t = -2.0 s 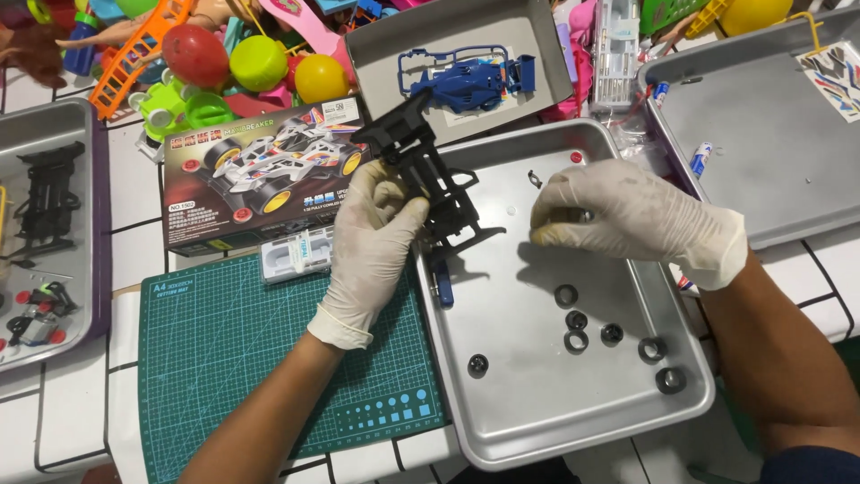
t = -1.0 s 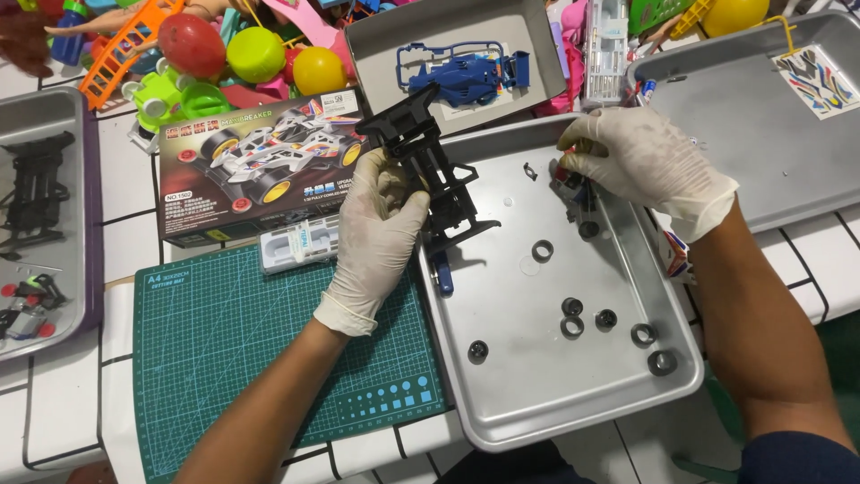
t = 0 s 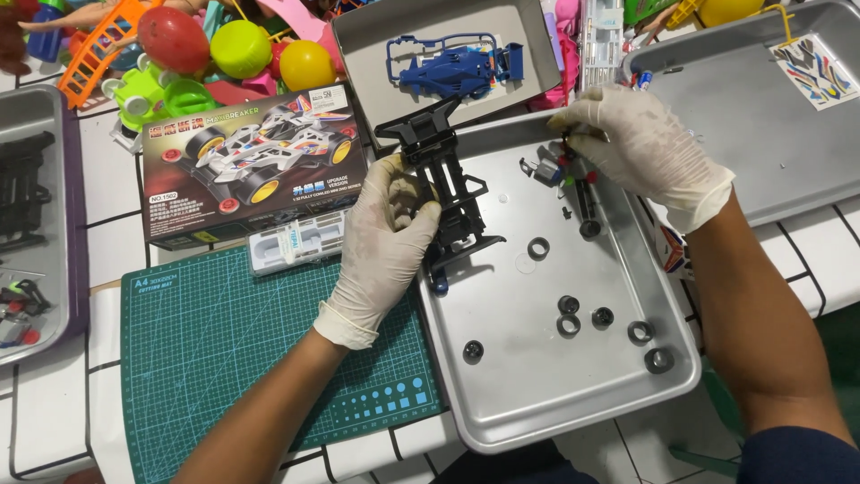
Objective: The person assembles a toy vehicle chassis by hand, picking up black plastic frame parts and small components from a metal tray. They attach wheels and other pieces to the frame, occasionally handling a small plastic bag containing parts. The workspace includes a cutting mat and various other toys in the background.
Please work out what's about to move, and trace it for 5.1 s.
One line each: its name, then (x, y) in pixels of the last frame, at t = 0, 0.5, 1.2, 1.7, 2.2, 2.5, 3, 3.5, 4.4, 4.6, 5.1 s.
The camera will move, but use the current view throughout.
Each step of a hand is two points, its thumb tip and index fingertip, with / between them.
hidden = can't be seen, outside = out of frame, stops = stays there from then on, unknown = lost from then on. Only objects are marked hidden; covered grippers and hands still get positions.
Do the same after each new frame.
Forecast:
black plastic car chassis: (442, 181) (475, 209) (479, 216) (481, 213) (505, 233) (502, 236) (502, 251) (499, 251) (498, 249) (499, 251) (501, 258)
thin bent metal contact: hidden hidden (528, 154) (509, 206) (493, 224) (486, 226) (496, 234) (500, 228) (504, 230) (504, 233) (508, 238)
left hand: (433, 206)/(418, 156) (467, 231)/(435, 163) (463, 231)/(439, 152) (458, 234)/(474, 196) (488, 247)/(496, 207) (495, 244)/(497, 214) (492, 247)/(499, 231) (492, 239)/(492, 230) (495, 246)/(496, 230) (493, 244)/(497, 233) (495, 246)/(496, 237)
right hand: (570, 141)/(551, 122) (572, 197)/(562, 179) (537, 169)/(534, 153) (517, 205)/(514, 192) (504, 225)/(500, 209) (504, 225)/(493, 215) (507, 231)/(506, 225) (506, 219)/(506, 198) stops

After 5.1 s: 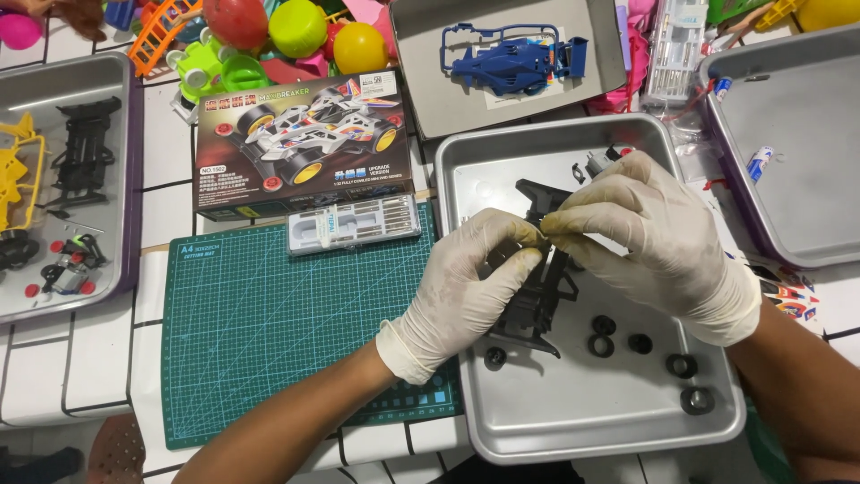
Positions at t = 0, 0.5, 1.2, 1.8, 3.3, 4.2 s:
black plastic car chassis: (539, 269) (533, 253) (537, 254) (535, 258) (485, 204) (491, 210)
thin bent metal contact: (550, 249) (538, 242) (541, 240) (537, 247) (555, 170) (520, 172)
left hand: (534, 255)/(537, 246) (528, 246)/(532, 235) (529, 250)/(530, 237) (527, 249)/(533, 237) (468, 206)/(475, 185) (471, 214)/(480, 193)
right hand: (549, 228)/(551, 212) (537, 235)/(541, 218) (550, 229)/(552, 217) (536, 236)/(537, 223) (578, 181)/(563, 164) (615, 156)/(595, 139)

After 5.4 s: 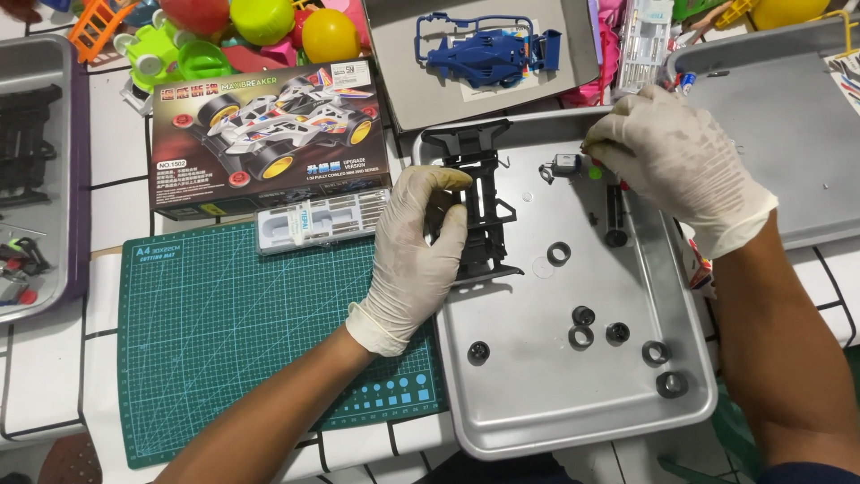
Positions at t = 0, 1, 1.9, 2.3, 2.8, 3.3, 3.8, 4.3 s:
black plastic car chassis: (476, 202) (514, 208) stops
angled metal terminal strip: hidden (547, 172) (526, 207) (519, 203) (521, 209) stops
left hand: (453, 209)/(465, 185) (502, 229)/(507, 191) (504, 235)/(515, 191) (499, 234)/(512, 191) (488, 240)/(509, 191) (486, 235)/(510, 189) (486, 237)/(503, 175) (493, 235)/(483, 147)
right hand: (589, 153)/(591, 142) (562, 192)/(556, 177) (534, 213)/(537, 200) (535, 209)/(531, 187) (530, 207)/(529, 194) stops

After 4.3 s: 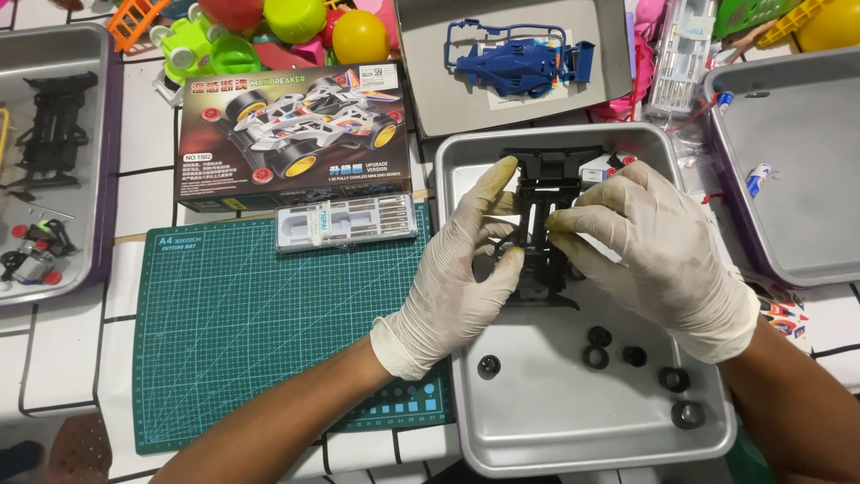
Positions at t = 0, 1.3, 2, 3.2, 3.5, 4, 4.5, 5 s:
black plastic car chassis: (543, 226) (546, 237) (544, 234) (555, 198) (545, 199) (545, 220) (543, 219) (533, 190)
angled metal terminal strip: (548, 226) (546, 246) (547, 240) (559, 240) (546, 251) (548, 253) (535, 235) (553, 235)
left hand: (514, 250)/(510, 161) (525, 249)/(530, 250) (525, 245)/(530, 242) (541, 272)/(543, 203) (526, 275)/(538, 229) (533, 258)/(537, 243) (524, 247)/(528, 240) (525, 260)/(526, 197)
right hand: (553, 222)/(560, 214) (561, 238)/(559, 224) (557, 230)/(560, 216) (564, 229)/(570, 229) (566, 225)/(572, 224) (563, 228)/(567, 225) (543, 237)/(547, 226) (562, 227)/(576, 224)

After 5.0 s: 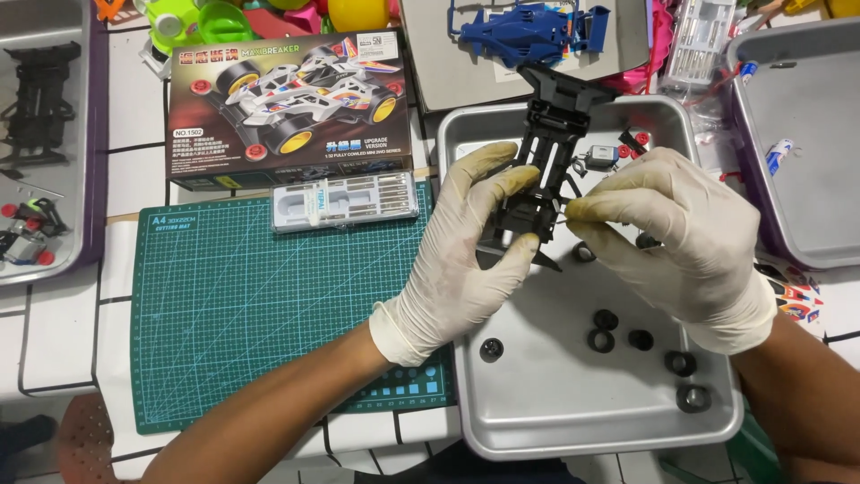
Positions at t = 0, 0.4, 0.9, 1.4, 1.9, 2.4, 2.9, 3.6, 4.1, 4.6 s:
black plastic car chassis: (540, 167) (537, 160) (536, 158) (529, 154) (525, 155) (533, 154) (538, 154) (558, 179) (564, 191) (561, 186)
left hand: (530, 241)/(533, 175) (539, 238)/(529, 179) (532, 243)/(534, 186) (533, 247)/(537, 195) (534, 251)/(534, 195) (538, 252)/(536, 198) (538, 252)/(540, 197) (539, 261)/(553, 205) (535, 262)/(558, 210) (532, 259)/(553, 204)
right hand: (570, 207)/(586, 204) (562, 218)/(568, 215) (567, 209)/(573, 203) (565, 208)/(568, 201) (568, 210)/(572, 205) (570, 211)/(569, 204) (568, 218)/(572, 200) (573, 206)/(572, 188) (577, 202)/(584, 190) (578, 205)/(585, 186)

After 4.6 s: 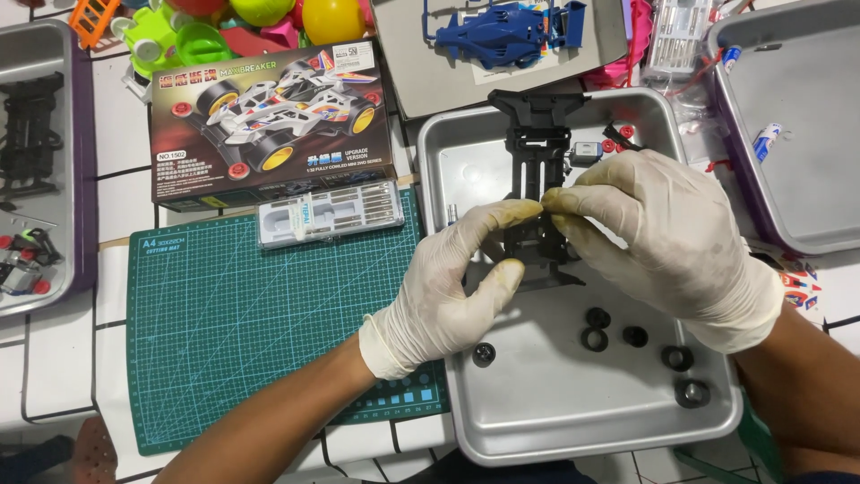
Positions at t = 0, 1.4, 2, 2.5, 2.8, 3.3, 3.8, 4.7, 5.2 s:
black plastic car chassis: (537, 188) (517, 154) (497, 136) (463, 121) (466, 131) (479, 135) (462, 139) (464, 152) (464, 153)
left hand: (512, 264)/(529, 208) (505, 242)/(511, 192) (491, 225)/(495, 168) (462, 195)/(469, 148) (468, 200)/(475, 157) (459, 210)/(478, 156) (444, 196)/(459, 157) (443, 199)/(458, 173) (446, 211)/(457, 177)
right hand: (558, 206)/(562, 187) (517, 246)/(523, 194) (661, 109)/(662, 83) (608, 155)/(600, 131) (598, 163)/(588, 139) (597, 162)/(590, 131) (636, 138)/(625, 128) (644, 131)/(625, 136) (640, 156)/(656, 141)

